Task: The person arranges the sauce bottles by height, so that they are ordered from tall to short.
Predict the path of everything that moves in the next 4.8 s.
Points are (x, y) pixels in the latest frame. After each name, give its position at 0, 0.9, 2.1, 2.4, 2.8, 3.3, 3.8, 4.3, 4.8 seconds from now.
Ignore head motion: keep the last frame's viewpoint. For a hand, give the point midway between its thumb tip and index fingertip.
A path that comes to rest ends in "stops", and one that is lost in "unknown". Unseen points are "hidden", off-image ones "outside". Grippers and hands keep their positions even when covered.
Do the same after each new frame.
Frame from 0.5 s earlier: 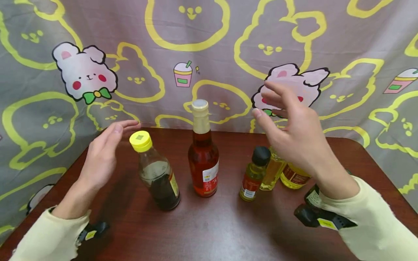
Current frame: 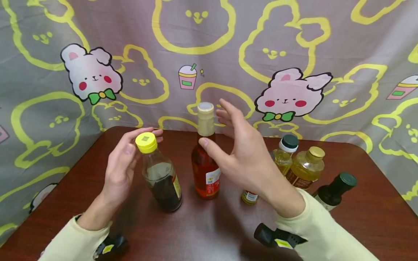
tall red bottle with gold foil neck: (205, 157) (205, 157) (207, 158) (206, 158) (206, 158) (206, 157) (202, 152) (196, 136) (193, 128)
left hand: (142, 137) (159, 161) (160, 163) (160, 164) stops
right hand: (209, 120) (202, 152) (202, 159) (201, 161) (201, 162) (200, 161) (197, 154) (192, 137) (190, 129)

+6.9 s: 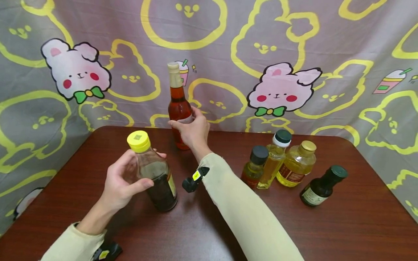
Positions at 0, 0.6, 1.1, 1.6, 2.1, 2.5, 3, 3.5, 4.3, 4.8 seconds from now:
left hand: (155, 166) (154, 167) (153, 167) (154, 166) (153, 165) (153, 166) (153, 170) (148, 178) (154, 177) (159, 171)
right hand: (178, 112) (180, 112) (184, 104) (199, 106) (254, 110) (285, 132) (279, 153) (274, 158) stops

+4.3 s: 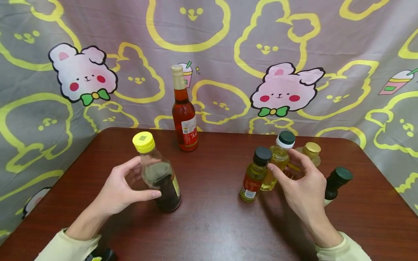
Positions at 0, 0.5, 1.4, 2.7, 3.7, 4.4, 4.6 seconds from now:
dark sauce bottle with yellow cap: (158, 175) (164, 170) (191, 137) (207, 122) (212, 119) stops
left hand: (159, 176) (164, 170) (191, 137) (206, 120) (211, 115) (210, 117) (209, 118)

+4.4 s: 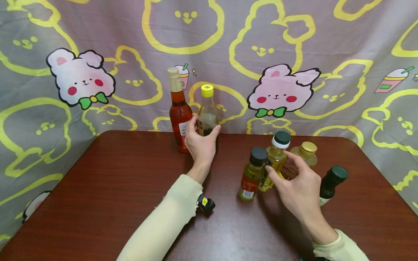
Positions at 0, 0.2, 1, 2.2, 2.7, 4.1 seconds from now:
slim oil bottle with green and white cap: (275, 161) (275, 161) (275, 162) (274, 160) (275, 160) (269, 139)
left hand: (208, 119) (207, 120) (204, 121) (256, 166) (257, 168) (255, 170)
right hand: (275, 160) (275, 160) (275, 160) (275, 159) (274, 159) (269, 139)

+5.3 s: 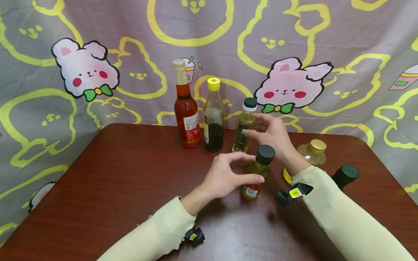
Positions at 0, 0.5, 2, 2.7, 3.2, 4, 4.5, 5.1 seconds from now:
right hand: (247, 123) (241, 123) (240, 123) (257, 111) (317, 121) (344, 167) (338, 176) (340, 180)

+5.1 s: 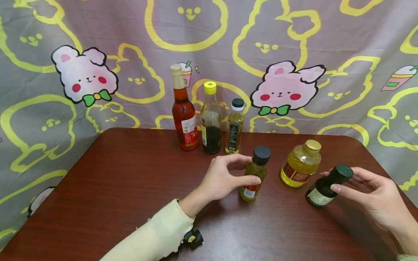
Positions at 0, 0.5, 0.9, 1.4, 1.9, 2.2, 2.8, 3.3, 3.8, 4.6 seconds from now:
small bottle with black cap and red label: (254, 175) (255, 174) (255, 174) (255, 175) (257, 158) (260, 145) (259, 135) (259, 132) stops
left hand: (256, 170) (256, 171) (256, 173) (257, 173) (260, 153) (263, 140) (262, 130) (261, 128) stops

